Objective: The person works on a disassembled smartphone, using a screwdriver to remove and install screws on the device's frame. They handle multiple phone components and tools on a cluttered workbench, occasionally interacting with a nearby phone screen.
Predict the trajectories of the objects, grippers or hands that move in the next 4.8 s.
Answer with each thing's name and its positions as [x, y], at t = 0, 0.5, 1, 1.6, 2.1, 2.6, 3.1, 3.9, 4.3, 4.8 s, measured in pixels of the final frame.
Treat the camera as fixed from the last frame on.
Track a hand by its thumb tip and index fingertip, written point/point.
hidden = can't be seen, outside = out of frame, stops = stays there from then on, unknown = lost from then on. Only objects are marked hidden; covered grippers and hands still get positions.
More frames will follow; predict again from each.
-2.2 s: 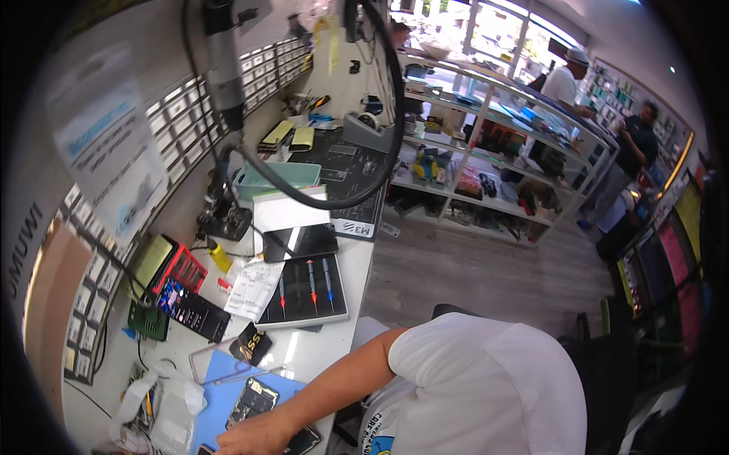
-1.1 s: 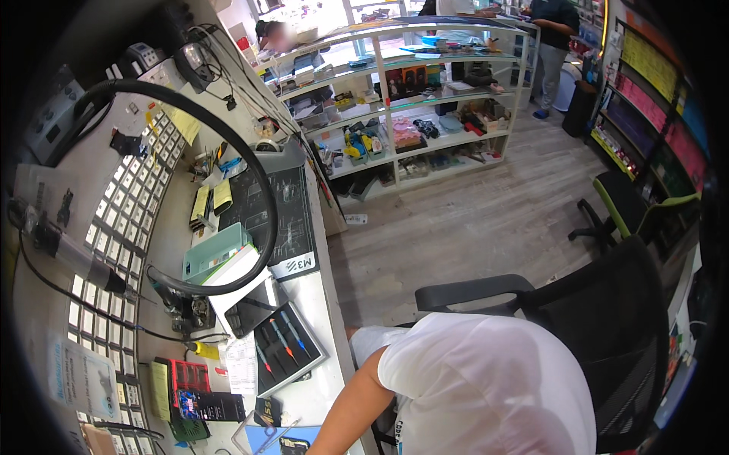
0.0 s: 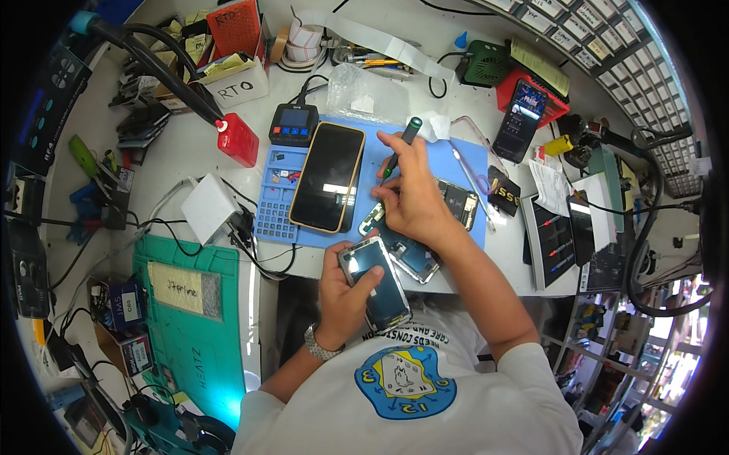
green precision screwdriver: [400, 149] [393, 184] [386, 193] [384, 214] [376, 207] [377, 199] [407, 152] [388, 167] [388, 175] [380, 213]
right hand: [385, 185]/[380, 136] [382, 203]/[406, 143] [378, 208]/[390, 161] [377, 216]/[355, 186] [374, 222]/[356, 183] [381, 214]/[374, 165] [388, 190]/[384, 136] [391, 209]/[380, 205] [394, 211]/[386, 206] [383, 249]/[380, 238]

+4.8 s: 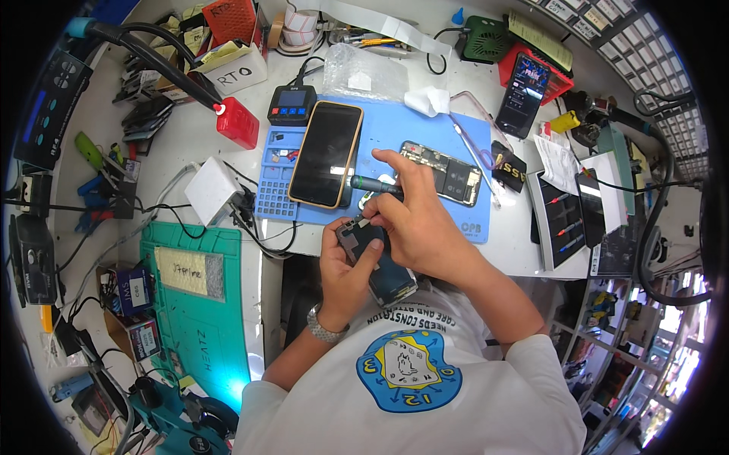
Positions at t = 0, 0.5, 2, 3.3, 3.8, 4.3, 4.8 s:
green precision screwdriver: [379, 187] [378, 199] [404, 168] [411, 166] [399, 180] [396, 183] [398, 175]
left hand: [378, 244]/[359, 220] [375, 244]/[352, 220] [360, 238]/[356, 228] [371, 230]/[351, 210] stops
right hand: [383, 224]/[379, 212] [387, 234]/[381, 219] [399, 205]/[388, 183] [392, 182]/[436, 127] [377, 201]/[416, 153] [375, 203]/[411, 156] [377, 193]/[417, 146]

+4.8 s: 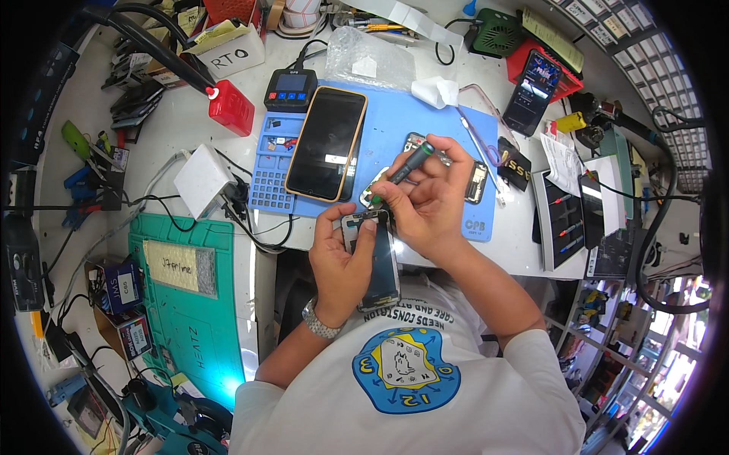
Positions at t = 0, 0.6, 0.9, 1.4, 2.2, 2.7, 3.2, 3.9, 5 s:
green precision screwdriver: [404, 169] [409, 167] [413, 169] [413, 173] [400, 191] [393, 195] [405, 187] [408, 176] [406, 179]
right hand: [380, 187]/[426, 140] [383, 183]/[429, 137] [385, 186]/[433, 140] [384, 193]/[433, 146] [377, 209]/[420, 167] [373, 212]/[410, 173] [378, 205]/[425, 162] [376, 191]/[432, 143] [378, 197]/[428, 150]

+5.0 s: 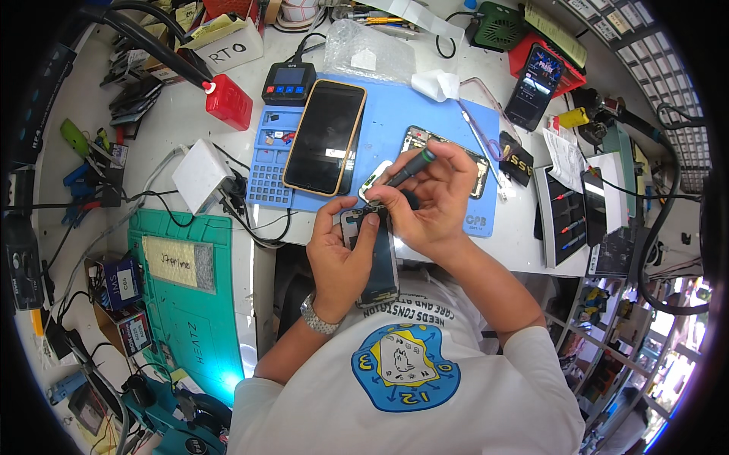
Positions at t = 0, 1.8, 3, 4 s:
right hand: [377, 191]/[428, 144] [386, 182]/[424, 134] [389, 181]/[435, 134] [389, 190]/[439, 142]

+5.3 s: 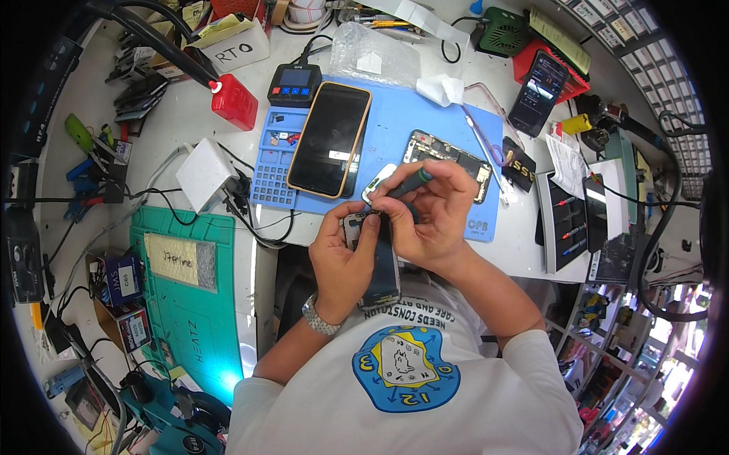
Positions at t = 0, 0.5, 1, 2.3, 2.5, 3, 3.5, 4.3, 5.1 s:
green precision screwdriver: [403, 188] [402, 190] [383, 204] hidden hidden hidden [478, 144] [555, 125] [498, 135]
phone display assembly with dark back: [374, 258] [374, 259] [374, 261] [372, 279] [370, 280] [371, 279] [369, 260] stops
right hand: [384, 202]/[425, 161] [383, 205]/[421, 164] [385, 213]/[386, 191] [367, 215]/[369, 189] [365, 221]/[371, 194] [365, 219]/[371, 191] [458, 172]/[451, 142] [539, 145]/[530, 137] [483, 138]/[505, 88]

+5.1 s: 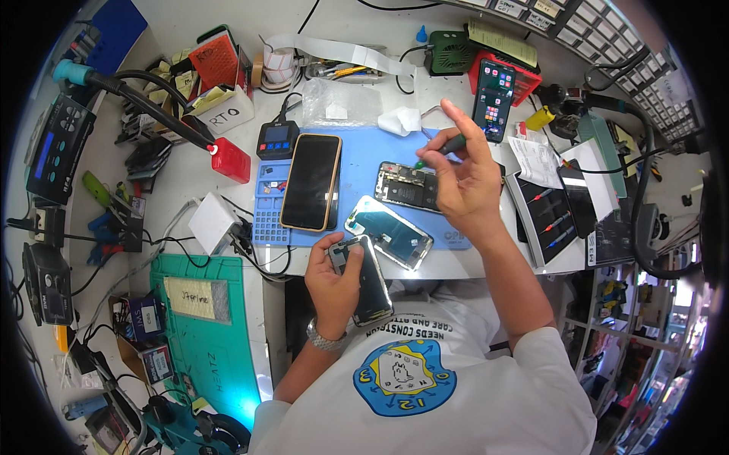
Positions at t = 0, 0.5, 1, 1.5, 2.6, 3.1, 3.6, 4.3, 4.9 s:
green precision screwdriver: [443, 150] [388, 167] [406, 186] [405, 210] hidden [404, 212] [405, 212] [402, 204] [399, 206]
left hand: [358, 250]/[343, 236] [359, 251]/[342, 234] [362, 253]/[354, 239] [363, 253]/[356, 241] [365, 252]/[358, 242] [365, 251]/[359, 241] [366, 252]/[358, 241] [365, 252]/[348, 232] [365, 253]/[349, 232]
right hand: [433, 156]/[438, 107] [378, 174]/[383, 142] [388, 195]/[423, 155] [387, 219]/[422, 185] unknown

